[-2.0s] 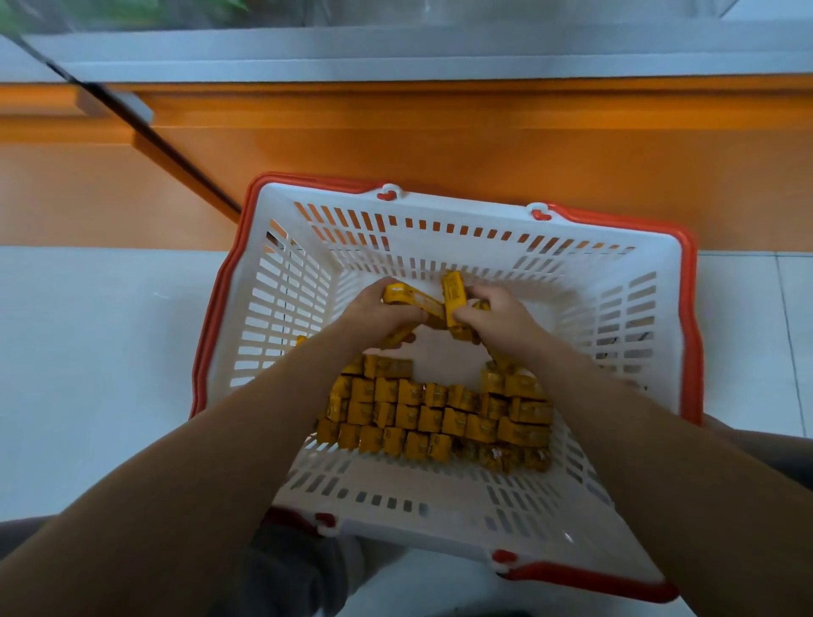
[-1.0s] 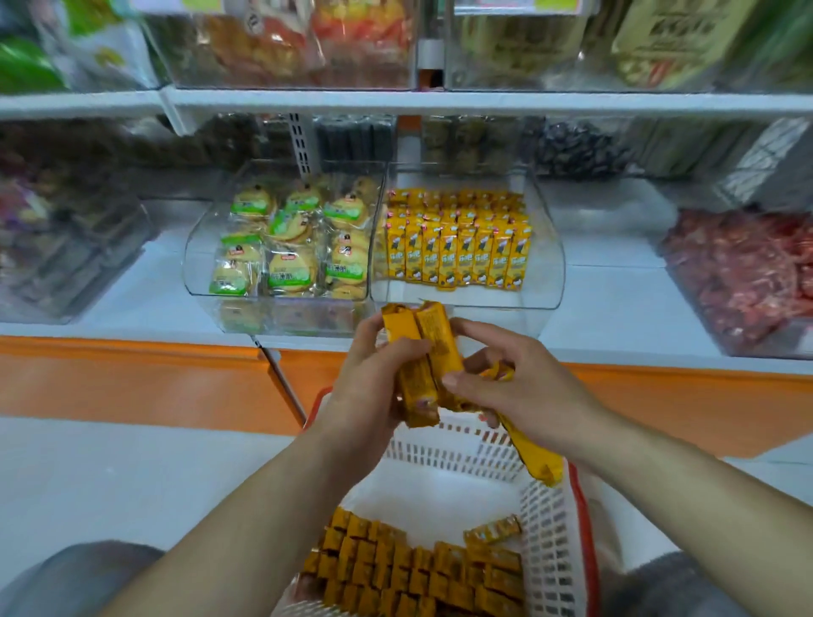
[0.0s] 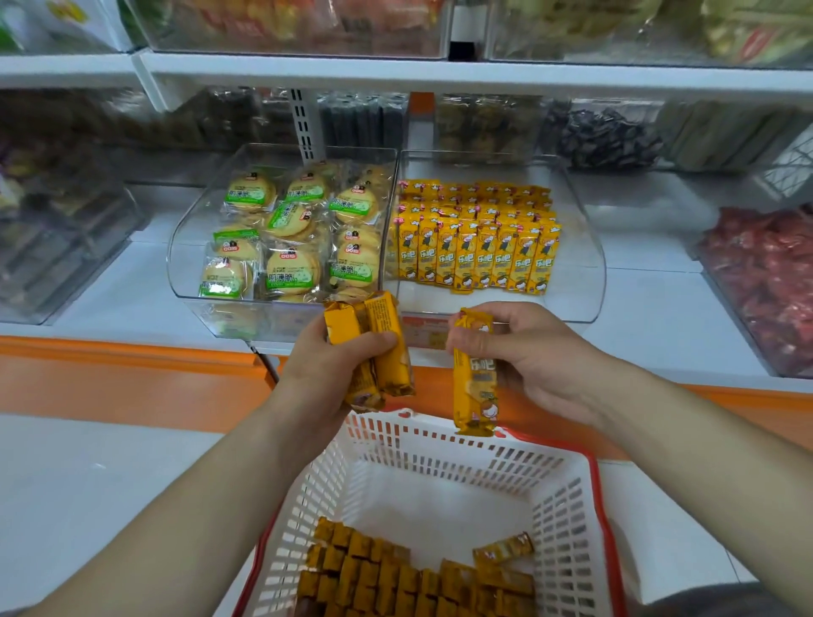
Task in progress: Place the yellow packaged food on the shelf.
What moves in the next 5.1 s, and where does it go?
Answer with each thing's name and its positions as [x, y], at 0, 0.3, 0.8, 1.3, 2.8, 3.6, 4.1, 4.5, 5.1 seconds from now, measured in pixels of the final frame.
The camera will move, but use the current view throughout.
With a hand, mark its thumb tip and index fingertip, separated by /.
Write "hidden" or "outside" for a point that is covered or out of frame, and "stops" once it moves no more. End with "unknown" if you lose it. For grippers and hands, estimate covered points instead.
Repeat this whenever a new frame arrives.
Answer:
yellow snack packet: [475, 371] [473, 366] [449, 248] [414, 259] [406, 258] stops
yellow snack packet: [389, 343] [390, 342] [351, 303] [347, 308] [442, 313] [432, 258] stops
yellow snack packet: [365, 384] [365, 381] [329, 342] [326, 343] [355, 331] [331, 359] [418, 329] [424, 336] [429, 306]
yellow snack packet: [347, 343] [347, 341] [307, 303] [303, 304] [331, 326] [303, 360] [374, 322] [373, 357] [376, 367]
left hand: [393, 337]/[384, 315] [393, 335]/[383, 312] [350, 291]/[327, 271] [343, 294]/[316, 275] [372, 323]/[366, 301] [356, 366]/[343, 318] [426, 324]/[427, 304] [410, 337]/[419, 323] [434, 339]/[418, 325]
right hand: [455, 340]/[443, 327] [456, 317]/[445, 322] [451, 254]/[457, 214] [404, 253]/[409, 238] [422, 265]/[428, 256] [441, 256]/[449, 220] [428, 286]/[419, 269] [398, 300]/[396, 280] [441, 278]/[428, 257]

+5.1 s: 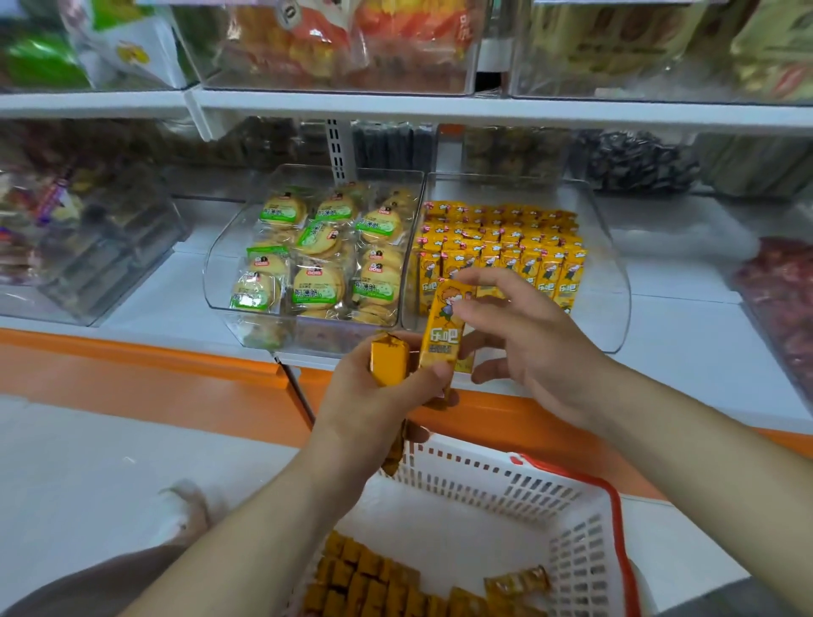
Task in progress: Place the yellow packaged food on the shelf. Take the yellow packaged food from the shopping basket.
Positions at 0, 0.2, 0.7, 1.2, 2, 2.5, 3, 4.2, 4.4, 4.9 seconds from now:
yellow snack packet: [445, 331] [465, 321] [477, 275] [470, 285] stops
yellow snack packet: [390, 388] [388, 376] [377, 343] [377, 339] [413, 350] [461, 288] [490, 293] hidden hidden hidden
yellow snack packet: [516, 583] [516, 583] [516, 583] [516, 583] [516, 583] [516, 583] [516, 583] [516, 583] [495, 594] [488, 586]
left hand: [447, 364]/[434, 348] [441, 353]/[423, 337] [395, 340]/[395, 320] [406, 331]/[378, 292] [424, 329]/[405, 312] [438, 312]/[409, 278] [447, 328]/[403, 301] [426, 569]/[414, 546] [421, 573]/[404, 556] [413, 569]/[408, 557]
right hand: [457, 304]/[447, 282] [471, 296]/[477, 264] [473, 265]/[481, 240] [470, 264]/[491, 243] [425, 351]/[429, 360] [472, 266]/[470, 240] [489, 278]/[497, 260] [487, 581]/[484, 573] [491, 581]/[491, 576] [488, 580]/[494, 587]

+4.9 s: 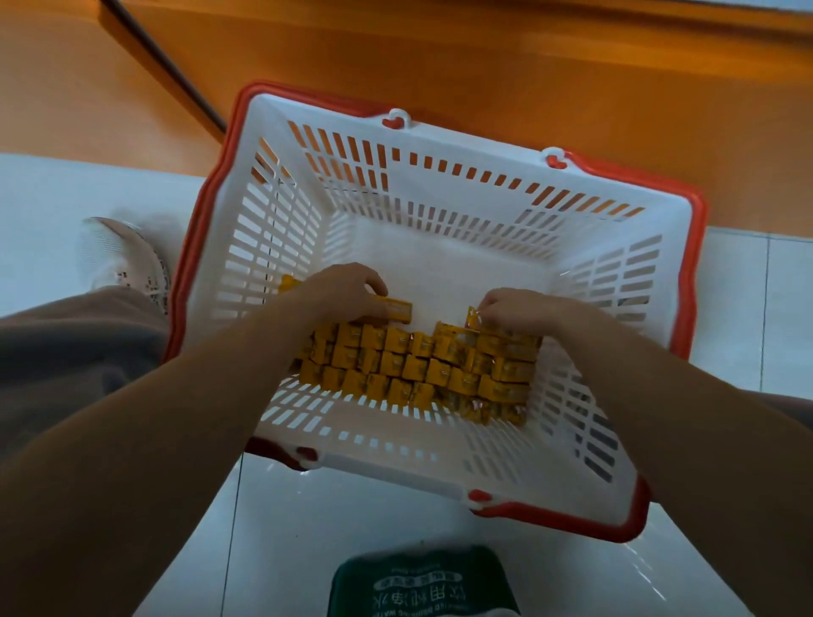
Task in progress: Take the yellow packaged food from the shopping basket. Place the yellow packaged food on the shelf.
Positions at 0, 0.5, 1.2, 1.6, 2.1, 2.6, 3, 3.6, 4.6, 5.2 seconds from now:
yellow snack packet: [387, 309] [400, 321] [407, 206] hidden hidden hidden hidden hidden hidden hidden
left hand: [393, 310]/[386, 298] [410, 320]/[398, 311] [435, 180]/[415, 151] unknown
right hand: [479, 315]/[485, 320] [476, 347]/[487, 323] [457, 177]/[458, 174] unknown

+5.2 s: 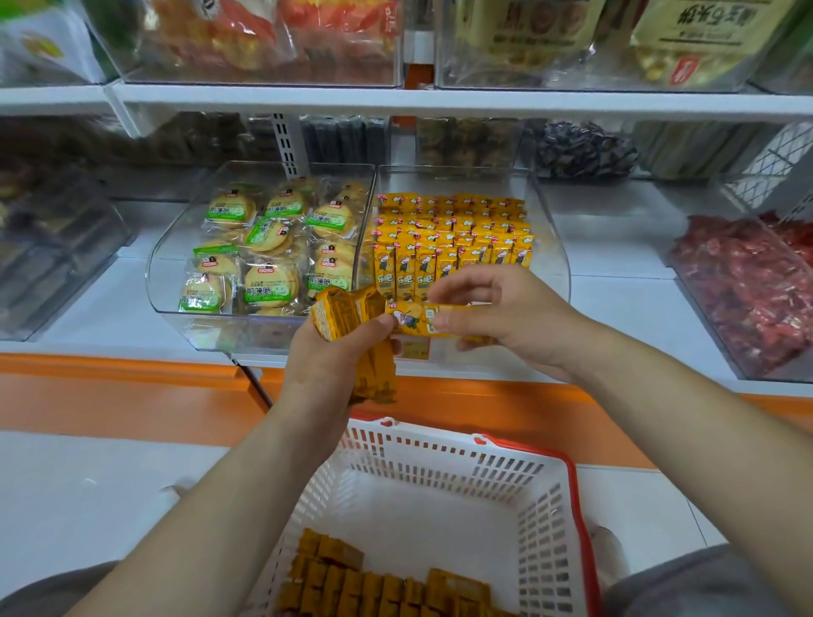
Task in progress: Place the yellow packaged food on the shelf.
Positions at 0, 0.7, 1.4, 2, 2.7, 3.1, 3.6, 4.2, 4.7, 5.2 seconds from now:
yellow snack packet: [426, 319] [492, 278] [483, 279] [490, 260] stops
yellow snack packet: [377, 347] [391, 350] [395, 329] [430, 351] [438, 315] [435, 321] [439, 312] [510, 273] [513, 281] [506, 285]
yellow snack packet: [343, 333] [358, 335] [362, 320] [393, 343] [375, 332] [368, 332] [364, 328] [396, 347] stops
left hand: [388, 317]/[380, 307] [397, 326]/[390, 312] [396, 301]/[387, 291] [432, 325]/[436, 314] [421, 314]/[412, 308] [413, 312]/[402, 303] [407, 308]/[392, 292] [416, 331]/[411, 310] [412, 322]/[402, 303] [417, 328]/[404, 310]
right hand: [429, 320]/[426, 293] [486, 266]/[494, 242] [494, 268]/[490, 241] [414, 307]/[418, 294] [429, 289]/[444, 295] [424, 316]/[419, 300] [444, 321]/[433, 290] [509, 261]/[506, 235] [518, 261]/[520, 251] [504, 272]/[504, 249]

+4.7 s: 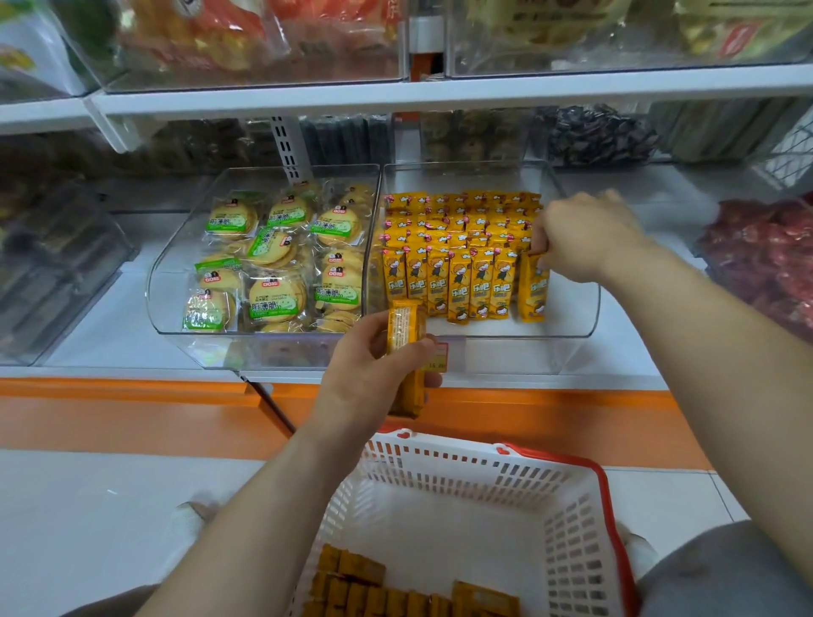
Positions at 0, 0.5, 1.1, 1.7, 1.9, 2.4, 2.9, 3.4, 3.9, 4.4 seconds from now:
yellow snack packet: [406, 356] [409, 361] [430, 354] [441, 312] [434, 303] [488, 268] [545, 276] [542, 277] [540, 264] [536, 285]
left hand: [428, 337]/[416, 316] [435, 342]/[419, 322] [468, 340]/[437, 317] [438, 318]/[438, 315] [433, 320]/[425, 306] [467, 341]/[465, 307] [467, 345]/[457, 339] [530, 282]/[533, 228] [520, 278]/[516, 243] [517, 275]/[514, 241]
right hand: [538, 261]/[539, 250] [522, 273]/[522, 248] [458, 281]/[465, 276] [477, 316]/[455, 276] [471, 301]/[456, 262] [497, 253]/[500, 219] [543, 264]/[544, 232] [550, 256]/[538, 228] [565, 243]/[549, 227] [549, 253]/[544, 248]

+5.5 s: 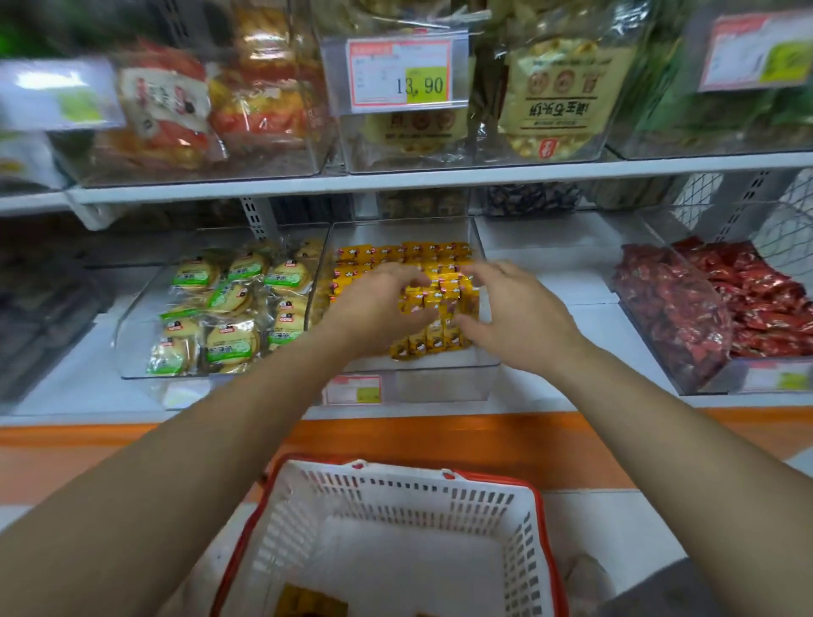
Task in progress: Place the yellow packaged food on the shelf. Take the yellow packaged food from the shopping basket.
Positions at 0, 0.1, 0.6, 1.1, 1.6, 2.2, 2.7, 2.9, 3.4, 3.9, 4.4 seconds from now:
bunch of yellow snack packets: hidden hidden hidden outside [389, 609] [390, 594] [389, 586] [385, 583] [355, 534] [296, 442] [268, 401]
yellow snack packet: hidden hidden hidden hidden [425, 616] [423, 602] [422, 597] [429, 590] [416, 534] [402, 445] [370, 385]
left hand: [438, 312]/[430, 283] [390, 367]/[384, 356] [347, 597]/[338, 563] outside outside/[391, 599] [402, 588]/[386, 601] [396, 575]/[394, 580] [394, 585]/[396, 585] [373, 552]/[378, 519] [332, 447]/[324, 406] [291, 398]/[287, 367]
right hand: [451, 315]/[460, 269] [424, 354]/[422, 323] [389, 600]/[395, 566] outside outside [408, 602]/[417, 593] outside/[403, 593] [403, 580]/[405, 579] [392, 527]/[384, 516] [374, 419]/[358, 420] [349, 349]/[339, 363]

